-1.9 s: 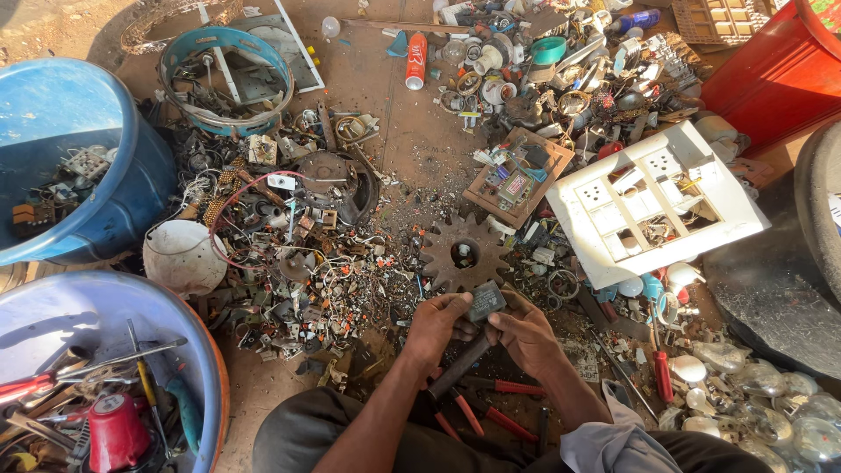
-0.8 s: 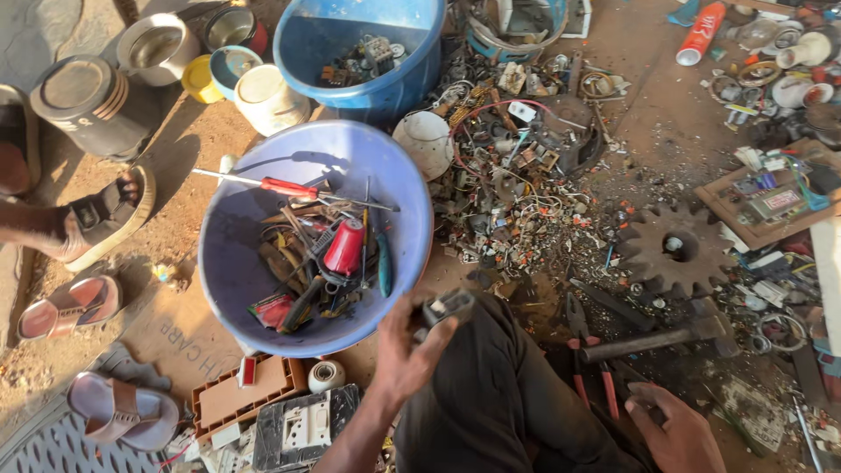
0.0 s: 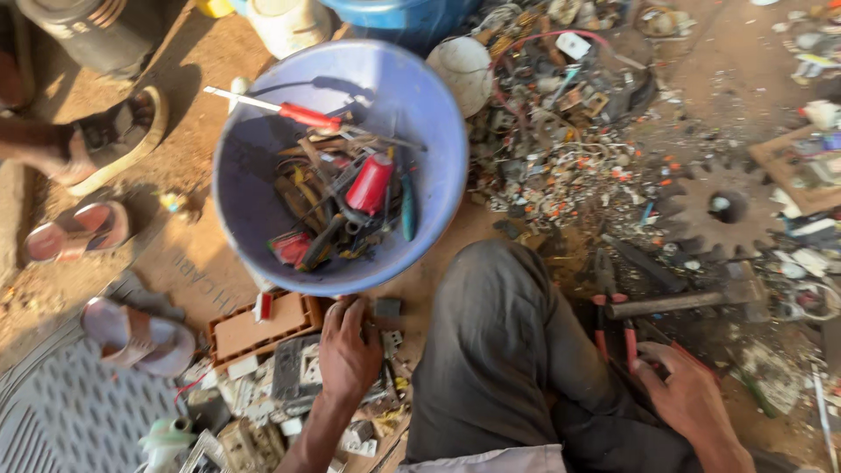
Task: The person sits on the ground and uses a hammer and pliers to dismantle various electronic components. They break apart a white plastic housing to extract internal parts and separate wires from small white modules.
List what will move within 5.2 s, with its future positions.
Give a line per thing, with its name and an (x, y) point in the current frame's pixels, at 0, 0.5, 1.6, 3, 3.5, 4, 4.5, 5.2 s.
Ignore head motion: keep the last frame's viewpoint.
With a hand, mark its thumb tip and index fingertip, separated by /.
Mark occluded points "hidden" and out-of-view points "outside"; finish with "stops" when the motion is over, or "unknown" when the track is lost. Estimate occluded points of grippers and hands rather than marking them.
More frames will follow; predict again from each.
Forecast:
white plastic switchboard housing: outside outside outside outside outside (827, 299) outside (764, 189)
left hand: (373, 323)/(370, 299) (687, 244)/(690, 220) (668, 266)/(658, 256) (682, 273)/(670, 263) (688, 268)/(675, 260) (708, 268)/(712, 262) (691, 221)/(718, 248) (609, 207)/(577, 202)
right hand: (636, 364)/(638, 348) (701, 347)/(706, 334) (568, 320)/(568, 272) outside outside (829, 364)/(822, 349) (808, 346)/(836, 324) (742, 310)/(785, 280)

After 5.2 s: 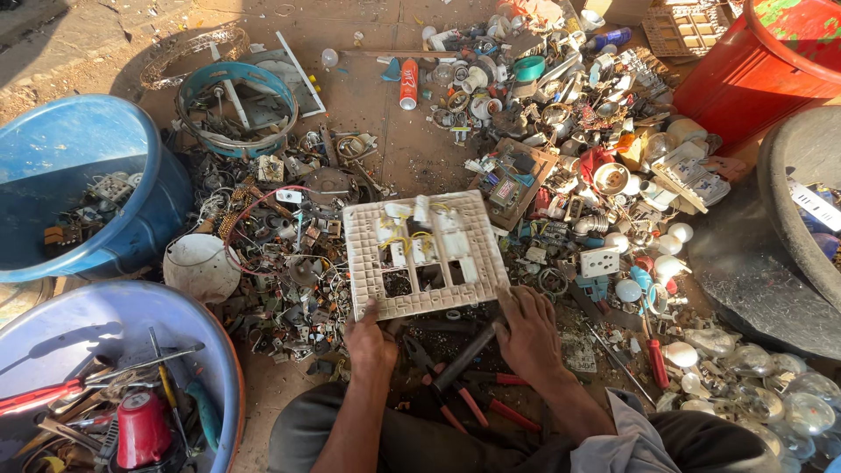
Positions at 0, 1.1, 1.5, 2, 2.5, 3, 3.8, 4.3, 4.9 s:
white plastic switchboard housing: (424, 255) (424, 275) (445, 285) (466, 281) (473, 284) (479, 284) (491, 328) (493, 328) (496, 317)
metal hammer: (469, 352) (527, 346) (557, 278) (629, 269) (598, 269) (588, 281) (545, 309) (564, 313) (534, 328)
left hand: (373, 303)/(356, 308) (366, 316)/(341, 321) (383, 315)/(359, 312) (402, 307)/(378, 306) (407, 308)/(382, 304) (401, 303)/(397, 295) (437, 301)/(420, 294) stops
right hand: (497, 323)/(500, 289) (516, 339)/(518, 343) (536, 316)/(545, 290) (590, 313)/(590, 303) (568, 303)/(571, 283) (565, 310)/(560, 300) (532, 329)/(537, 309) (545, 327)/(549, 312) (528, 354)/(538, 328)

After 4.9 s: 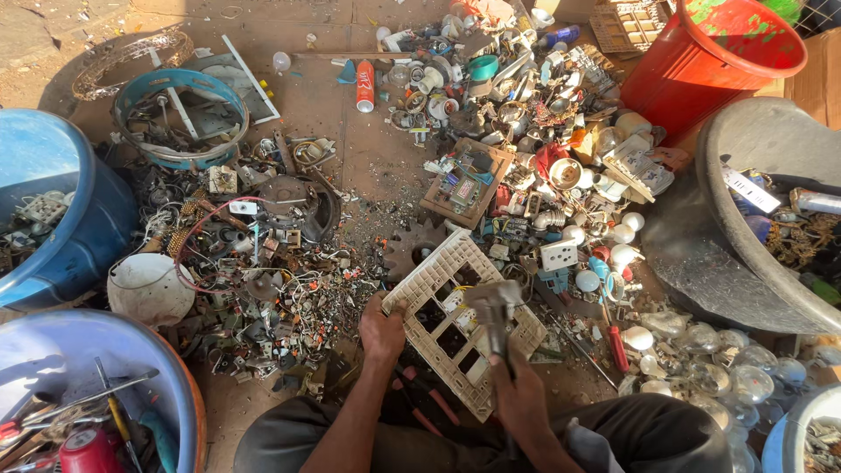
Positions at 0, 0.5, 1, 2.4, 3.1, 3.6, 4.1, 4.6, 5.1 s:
white plastic switchboard housing: (463, 321) (475, 321) (463, 307) (447, 300) (457, 284) (455, 286) stops
metal hammer: (498, 331) (498, 330) (500, 341) (480, 374) stops
left hand: (401, 302)/(388, 298) (413, 307)/(395, 300) (394, 300)/(381, 296) (398, 298)/(384, 286) (402, 299)/(397, 289) (403, 299)/(400, 288) (404, 300)/(405, 291) (399, 297)/(399, 289) (396, 296)/(395, 287)
right hand: (497, 356)/(505, 328) (496, 361)/(512, 330) (493, 367)/(509, 337) (487, 302)/(494, 287) (470, 294)/(470, 272) (463, 294)/(472, 266) (465, 279)/(481, 268) (475, 300)/(484, 281) (479, 273)/(478, 270)

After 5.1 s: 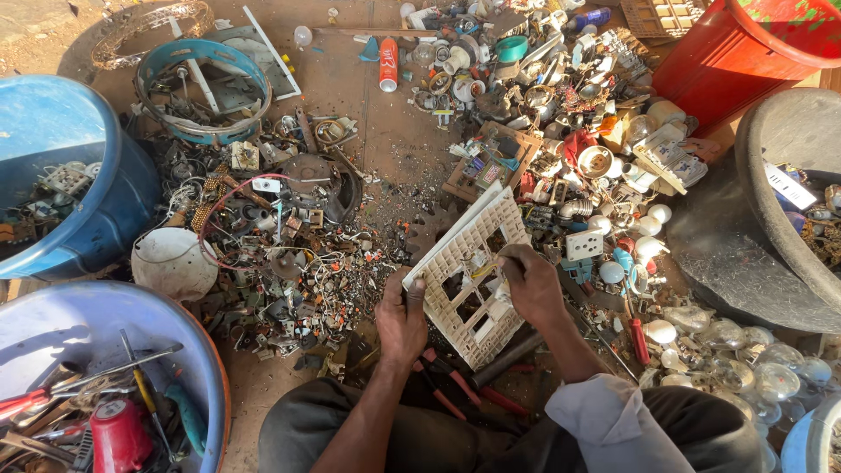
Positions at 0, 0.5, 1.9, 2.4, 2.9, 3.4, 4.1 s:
white plastic switchboard housing: (473, 277) (468, 277) (467, 284) (446, 298) (466, 323) (483, 328) (455, 317)
left hand: (418, 282)/(415, 273) (414, 277)/(413, 271) (352, 280)/(363, 278) (348, 282)/(382, 269) (422, 307)/(414, 291) (454, 328)/(447, 308) (411, 294)/(407, 284)
right hand: (501, 262)/(499, 258) (491, 261)/(498, 256) (544, 296)/(566, 276) (530, 320)/(533, 305) (525, 410)/(532, 408) (512, 332)/(518, 330) (529, 334)/(531, 325)

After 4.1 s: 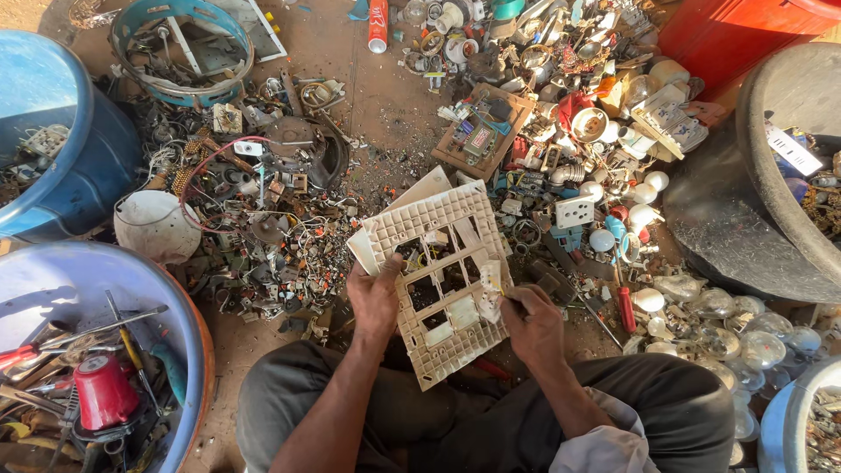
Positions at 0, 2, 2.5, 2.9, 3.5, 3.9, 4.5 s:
white plastic switchboard housing: (439, 280) outside hidden hidden hidden hidden hidden
white socket modules with yellow wire: hidden (457, 315) (457, 315) (457, 315) (440, 303) (392, 298) (387, 337)
left hand: (396, 257)/(392, 247) (345, 275)/(369, 282) (355, 278)/(373, 286) (351, 274)/(365, 279) (372, 288)/(383, 289) (373, 292)/(402, 295) (374, 311)/(412, 316)
right hand: (513, 297)/(515, 289) outside (458, 378)/(457, 362) (458, 357)/(460, 343) (450, 326)/(456, 295) (388, 339)/(394, 311) (433, 332)/(429, 331)

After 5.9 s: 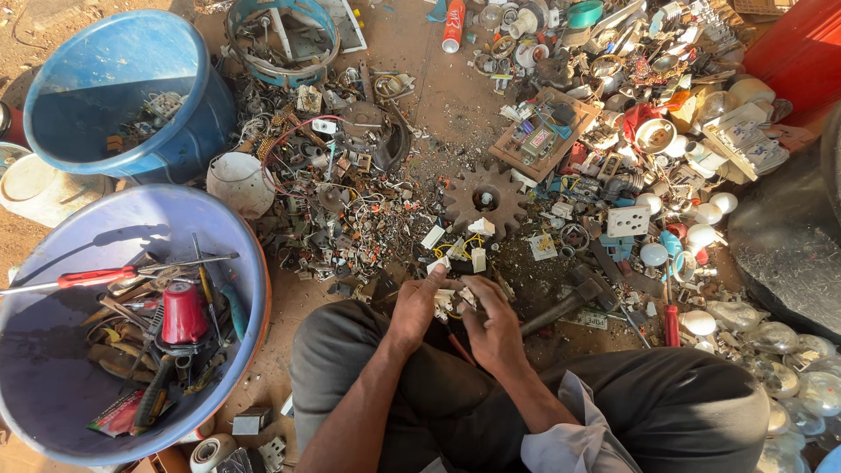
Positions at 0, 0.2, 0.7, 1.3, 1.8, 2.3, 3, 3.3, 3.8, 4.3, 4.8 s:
white socket modules with yellow wire: (449, 301) (454, 315) (456, 321) (438, 290) (437, 289) (437, 288) (443, 281) (440, 286) (443, 285) (441, 292) (444, 296)
small screwdriver: hidden hidden hidden (504, 285) (501, 279) (458, 309) (457, 312) stops
left hand: (440, 268)/(457, 287) (448, 272)/(447, 295) (459, 293)/(463, 311) (421, 261)/(442, 276) (420, 262)/(441, 274) (426, 266)/(444, 275) (428, 274)/(435, 268) (431, 276)/(437, 269) (427, 277)/(440, 274) stops
right hand: (466, 307)/(470, 282) (464, 311)/(464, 300) (479, 297)/(489, 288) (508, 289)/(513, 276) (517, 293)/(513, 292) (464, 322)/(466, 305) (462, 323)/(460, 311) (465, 326)/(454, 316) (459, 328)/(449, 313) (458, 331)/(452, 305) (467, 331)/(462, 307)

